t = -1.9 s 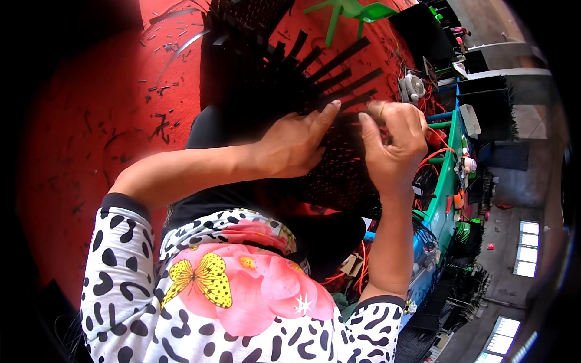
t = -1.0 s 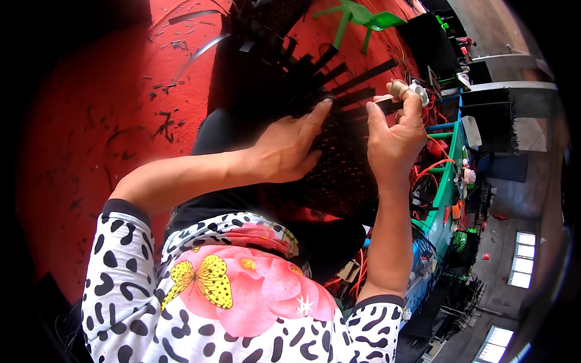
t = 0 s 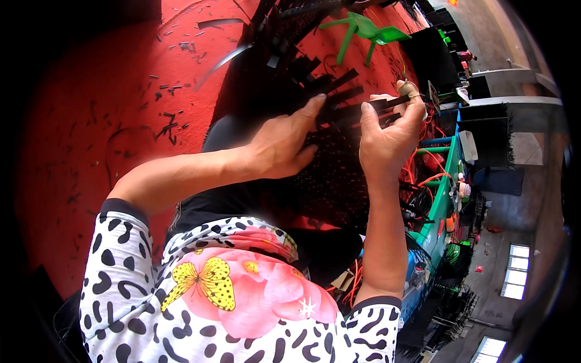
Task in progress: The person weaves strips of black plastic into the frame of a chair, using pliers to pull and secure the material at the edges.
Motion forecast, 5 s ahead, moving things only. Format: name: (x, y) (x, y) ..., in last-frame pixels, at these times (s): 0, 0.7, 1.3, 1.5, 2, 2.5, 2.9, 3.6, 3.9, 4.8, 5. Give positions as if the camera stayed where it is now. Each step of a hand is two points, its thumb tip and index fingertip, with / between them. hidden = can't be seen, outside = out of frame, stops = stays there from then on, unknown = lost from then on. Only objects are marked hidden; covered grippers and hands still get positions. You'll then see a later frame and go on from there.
black woven plastic chair frame: (298, 118) (295, 107) (299, 116) (300, 117) (297, 112) (298, 110) (299, 108) (295, 105) stops
left hand: (307, 146)/(320, 91) (320, 145)/(332, 101) (294, 132)/(296, 78) (300, 130)/(305, 75) (308, 128)/(314, 78) (291, 116)/(289, 60) (302, 112)/(303, 59) (282, 99)/(275, 47) (291, 96)/(286, 42) (312, 99)/(318, 78) (308, 96)/(311, 64)
right hand: (365, 103)/(399, 81) (331, 75)/(357, 46) (349, 80)/(368, 54) (352, 80)/(370, 54) (319, 62)/(331, 50) (337, 65)/(347, 62) (314, 63)/(330, 38) (319, 46)/(327, 45) (319, 48)/(328, 34) (292, 33)/(315, 8) (307, 28)/(328, 15)

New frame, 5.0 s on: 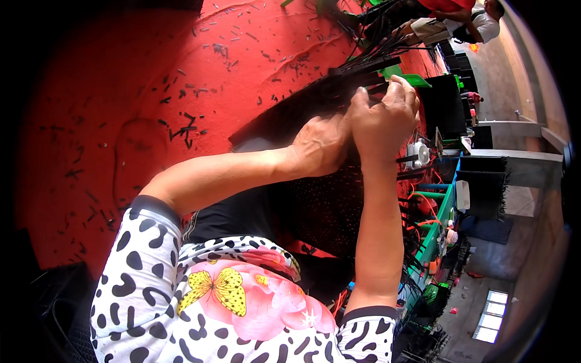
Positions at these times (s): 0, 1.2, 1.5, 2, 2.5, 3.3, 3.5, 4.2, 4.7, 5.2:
black woven plastic chair frame: (327, 150) (341, 163) (322, 171) (350, 220) (355, 242) (375, 268) (372, 263) (378, 276) (371, 271) (359, 252)
left hand: (343, 144)/(353, 117) (328, 132)/(347, 87) (285, 151)/(291, 110) (320, 269)/(335, 269) (363, 277)/(374, 282) (372, 296)/(380, 300) (379, 278)/(394, 278) (345, 309)/(351, 312) (391, 273)/(399, 270) (390, 278)/(389, 270)
right hand: (363, 87)/(384, 81) (384, 111)/(397, 106) (330, 264)/(344, 267) (374, 281)/(389, 283) (358, 259)/(365, 257) (389, 283)/(387, 282) (391, 282)/(389, 282) (403, 286)/(399, 284) (405, 280)/(403, 279) (355, 263)/(368, 263)

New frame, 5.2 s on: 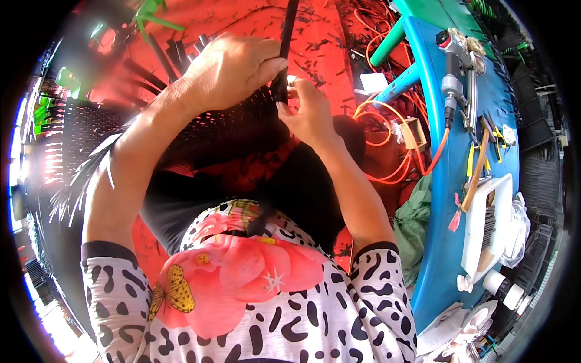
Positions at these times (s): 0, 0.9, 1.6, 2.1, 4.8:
black woven plastic chair frame: (204, 127) (216, 117) (221, 103) (221, 95) (213, 102)
left hand: (280, 64)/(267, 62) (284, 49)/(283, 38) (294, 19)/(268, 20) (300, 8)/(271, 10) unknown
right hand: (279, 102)/(287, 80) (292, 74)/(297, 58) (287, 82)/(293, 67) (292, 84)/(292, 73) (287, 113)/(291, 102)

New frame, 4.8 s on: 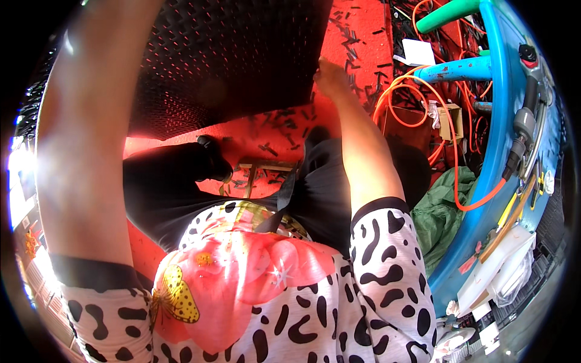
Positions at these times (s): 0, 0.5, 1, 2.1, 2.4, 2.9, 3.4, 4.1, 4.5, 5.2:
black woven plastic chair frame: (218, 59) (224, 62) (230, 53) (120, 189) (125, 184) (132, 194) (142, 191) (145, 196) (140, 201) (154, 207)
right hand: (311, 73)/(317, 60) (309, 91)/(318, 89) (314, 92)/(319, 90) (308, 128)/(275, 145) (301, 158)/(287, 197) (344, 222)/(316, 200) (325, 153)/(351, 142) (327, 170)/(318, 173) (320, 176)/(312, 174) (317, 165)/(322, 182)

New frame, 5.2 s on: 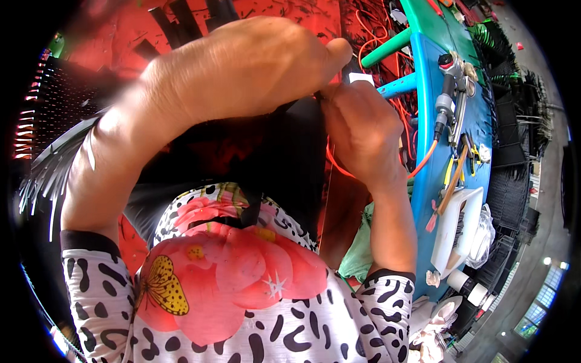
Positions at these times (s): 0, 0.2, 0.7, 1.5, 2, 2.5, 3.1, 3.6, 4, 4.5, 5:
black woven plastic chair frame: (191, 127) (189, 129) (171, 125) (168, 122) (170, 117) (174, 115) (173, 117) (174, 116) (171, 114) (178, 116) (178, 114)
left hand: (294, 63)/(336, 43) (279, 58)/(329, 36) (259, 66)/(268, 54) (273, 75)/(276, 58) (275, 74)/(280, 57) (281, 76)/(288, 58) (278, 71)/(287, 56) (278, 72)/(288, 56) (274, 70)/(286, 55) (258, 58)/(279, 53) (280, 55)/(297, 48)
right hand: (326, 98)/(334, 98) (328, 96)/(325, 86) (316, 97)/(317, 84) (328, 79)/(332, 79) (317, 81)/(331, 68) (314, 82)/(324, 68) (327, 89)/(329, 75) (323, 84)/(326, 67) (330, 93)/(331, 75) (318, 83)/(326, 76) (324, 101)/(338, 84)

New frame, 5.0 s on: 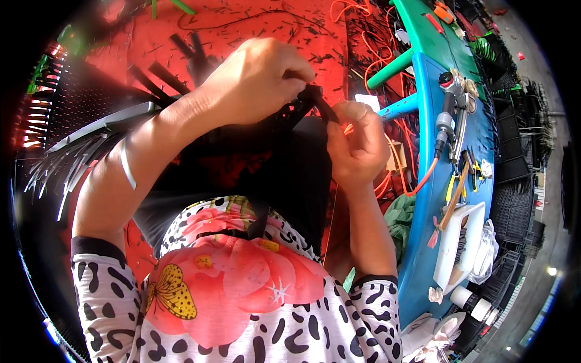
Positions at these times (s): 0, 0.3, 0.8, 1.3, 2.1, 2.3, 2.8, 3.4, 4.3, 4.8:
left hand: (288, 78)/(303, 72) (300, 79)/(311, 70) (297, 78)/(325, 65) (303, 78)/(324, 64) (299, 75)/(323, 61) (299, 75)/(322, 60) (299, 74)/(320, 61) (297, 72)/(316, 62) (300, 76)/(310, 67) (298, 74)/(306, 72)
right hand: (327, 121)/(339, 105) (327, 117)/(334, 104) (326, 108)/(326, 98) (334, 114)/(332, 106) (329, 119)/(330, 113) (326, 116)/(323, 105) (324, 110)/(322, 105) (320, 104)/(328, 88) (315, 101)/(324, 97) (314, 100)/(320, 74)

